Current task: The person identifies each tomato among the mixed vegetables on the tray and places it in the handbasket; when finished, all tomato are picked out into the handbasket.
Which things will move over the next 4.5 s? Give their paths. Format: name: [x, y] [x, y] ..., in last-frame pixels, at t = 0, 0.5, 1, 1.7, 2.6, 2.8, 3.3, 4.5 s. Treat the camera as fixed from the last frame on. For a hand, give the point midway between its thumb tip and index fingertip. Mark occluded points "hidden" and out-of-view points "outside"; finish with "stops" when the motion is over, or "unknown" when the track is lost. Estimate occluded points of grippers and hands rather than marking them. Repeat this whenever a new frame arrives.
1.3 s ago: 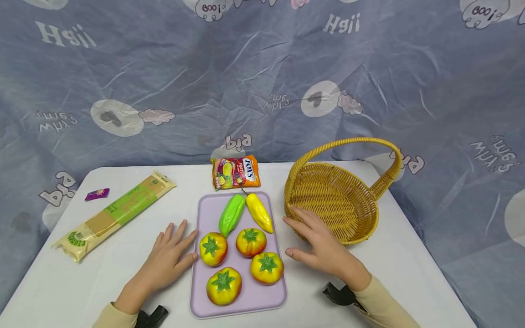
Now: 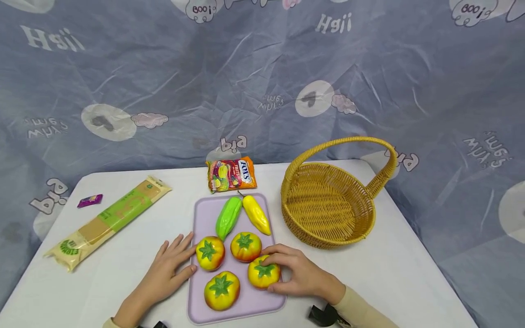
yellow-red tomato: [264, 272] [263, 273] [264, 272] [265, 271] [268, 261] [268, 258] [278, 226] [302, 196]
right hand: [271, 279] [270, 280] [270, 279] [272, 278] [275, 270] [275, 267] [286, 233] [308, 198]

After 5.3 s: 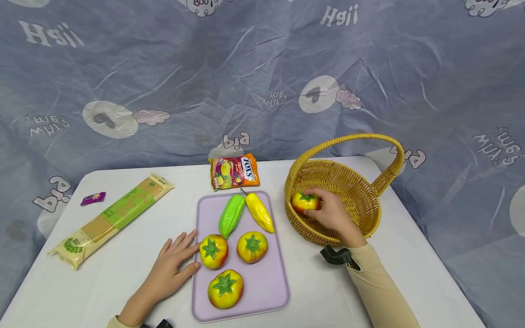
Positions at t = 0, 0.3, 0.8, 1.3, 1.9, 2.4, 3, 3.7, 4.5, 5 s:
right hand: [311, 203] [310, 203] [311, 203] [310, 201] [309, 200] [310, 199] [319, 193] [283, 224] [260, 246] [257, 253]

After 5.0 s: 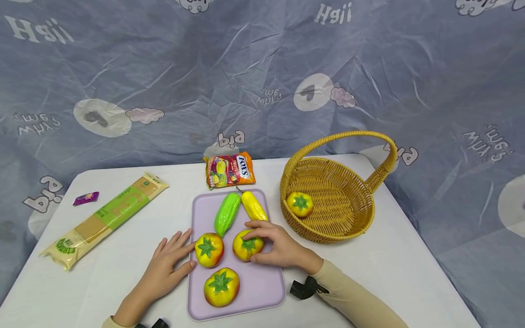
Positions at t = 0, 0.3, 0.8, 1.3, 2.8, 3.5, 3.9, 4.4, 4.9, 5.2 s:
yellow-red tomato: [248, 245] [247, 245] [247, 244] [246, 243] [261, 233] [303, 200] [317, 191] [323, 189] stops
right hand: [253, 251] [252, 251] [251, 250] [251, 249] [267, 239] [310, 205] [322, 193] [328, 189] stops

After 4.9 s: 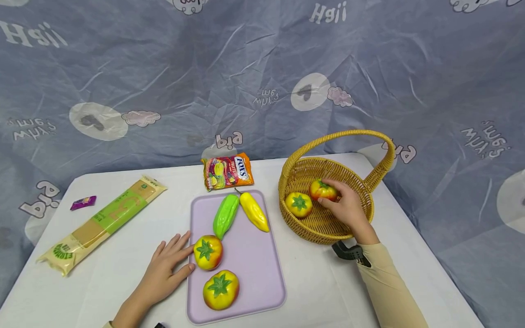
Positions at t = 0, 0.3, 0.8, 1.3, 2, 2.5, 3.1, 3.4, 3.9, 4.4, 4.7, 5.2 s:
right hand: [328, 190] [328, 191] [327, 195] [329, 196] [330, 195] [330, 193] [331, 192] [330, 192] [331, 191] [320, 193] [309, 202] [284, 224]

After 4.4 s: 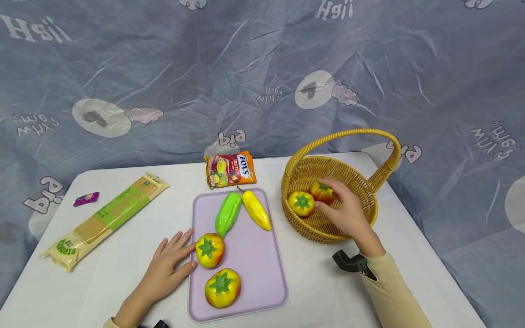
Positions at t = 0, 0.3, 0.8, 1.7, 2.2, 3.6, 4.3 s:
yellow-red tomato: [222, 288] [222, 288] [222, 288] [222, 288] [223, 288] [228, 286] [234, 281]
right hand: [324, 192] [313, 202] [287, 224] [246, 280] [232, 297] [235, 295] [240, 287]

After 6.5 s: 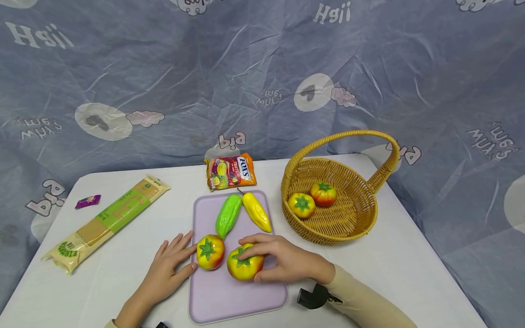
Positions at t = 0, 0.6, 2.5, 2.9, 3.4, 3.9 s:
yellow-red tomato: [245, 262] [284, 230] [322, 216] [316, 216] [310, 216] [309, 217]
right hand: [253, 270] [291, 237] [328, 221] [321, 221] stops

